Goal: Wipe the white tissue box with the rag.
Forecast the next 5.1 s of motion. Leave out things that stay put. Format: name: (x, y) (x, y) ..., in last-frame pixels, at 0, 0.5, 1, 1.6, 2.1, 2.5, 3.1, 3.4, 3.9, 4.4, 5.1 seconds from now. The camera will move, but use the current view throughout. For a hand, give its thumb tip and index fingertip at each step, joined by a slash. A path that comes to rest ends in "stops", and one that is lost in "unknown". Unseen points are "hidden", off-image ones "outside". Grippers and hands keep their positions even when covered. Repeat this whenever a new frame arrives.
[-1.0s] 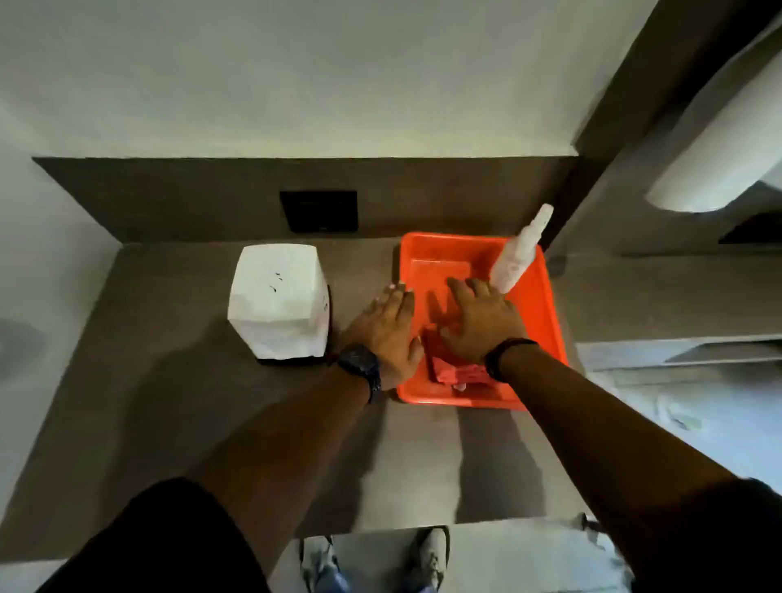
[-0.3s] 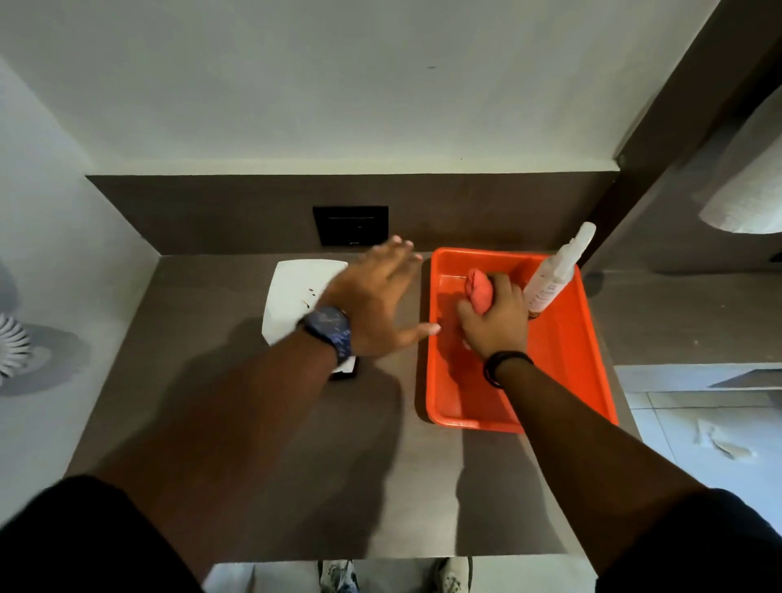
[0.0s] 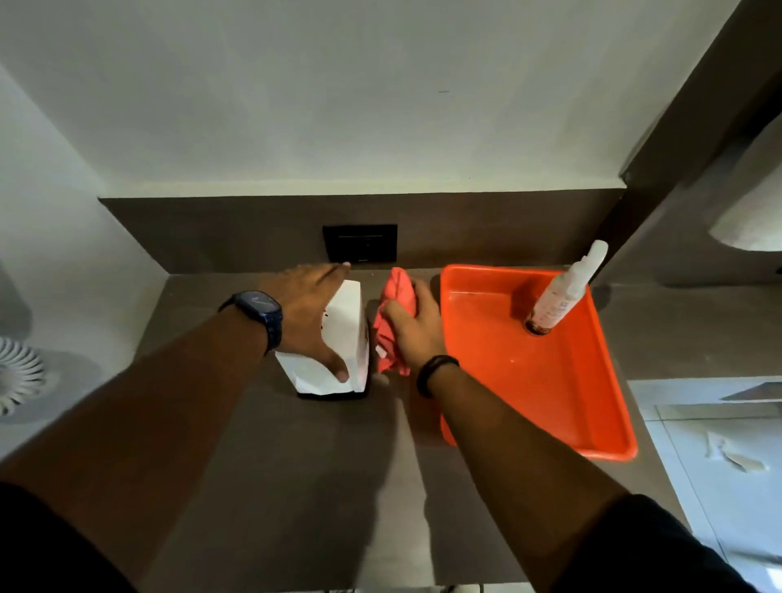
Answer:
red-orange rag: (392, 320) (365, 334) (364, 349) (365, 334) (354, 290) (295, 312) (305, 308) (310, 316) (324, 311) (399, 309) (409, 322)
white tissue box: (334, 339) (330, 339) (330, 341) (329, 342) (323, 337) (310, 348) (316, 345) (318, 344) (321, 341) (340, 313) (338, 321)
left hand: (352, 372)/(345, 263) (349, 371)/(344, 280) (351, 370)/(344, 275) (351, 367)/(345, 273) (323, 379)/(316, 273) (316, 366)/(309, 284) (314, 368)/(304, 286) (316, 367)/(302, 287) (317, 368)/(302, 269) (370, 313)/(300, 270) (367, 329)/(346, 242)
right hand: (384, 307)/(385, 285) (365, 303)/(364, 292) (368, 313)/(364, 308) (368, 313)/(362, 302) (372, 263)/(361, 265) (289, 324)/(300, 291) (303, 321)/(308, 292) (311, 331)/(309, 304) (324, 326)/(324, 305) (418, 277)/(413, 269) (428, 293)/(423, 284)

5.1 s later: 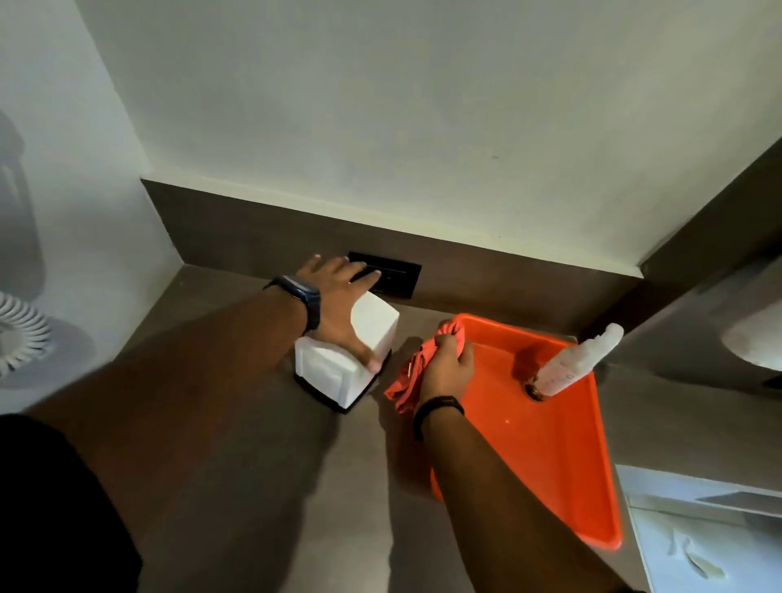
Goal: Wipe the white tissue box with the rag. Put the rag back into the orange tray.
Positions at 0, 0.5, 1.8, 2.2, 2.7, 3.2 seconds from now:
red-orange rag: (422, 364) (371, 372) (379, 357) (378, 353) (458, 343) (468, 404)
left hand: (381, 364)/(372, 272) (356, 388)/(395, 304) (362, 381)/(387, 292) (362, 379)/(387, 293) (389, 385)/(398, 284) (456, 440)/(460, 368)
right hand: (443, 339)/(440, 329) (392, 335)/(395, 329) (391, 325)/(387, 313) (395, 321)/(388, 313) (486, 311)/(461, 312) (461, 409)/(473, 387)

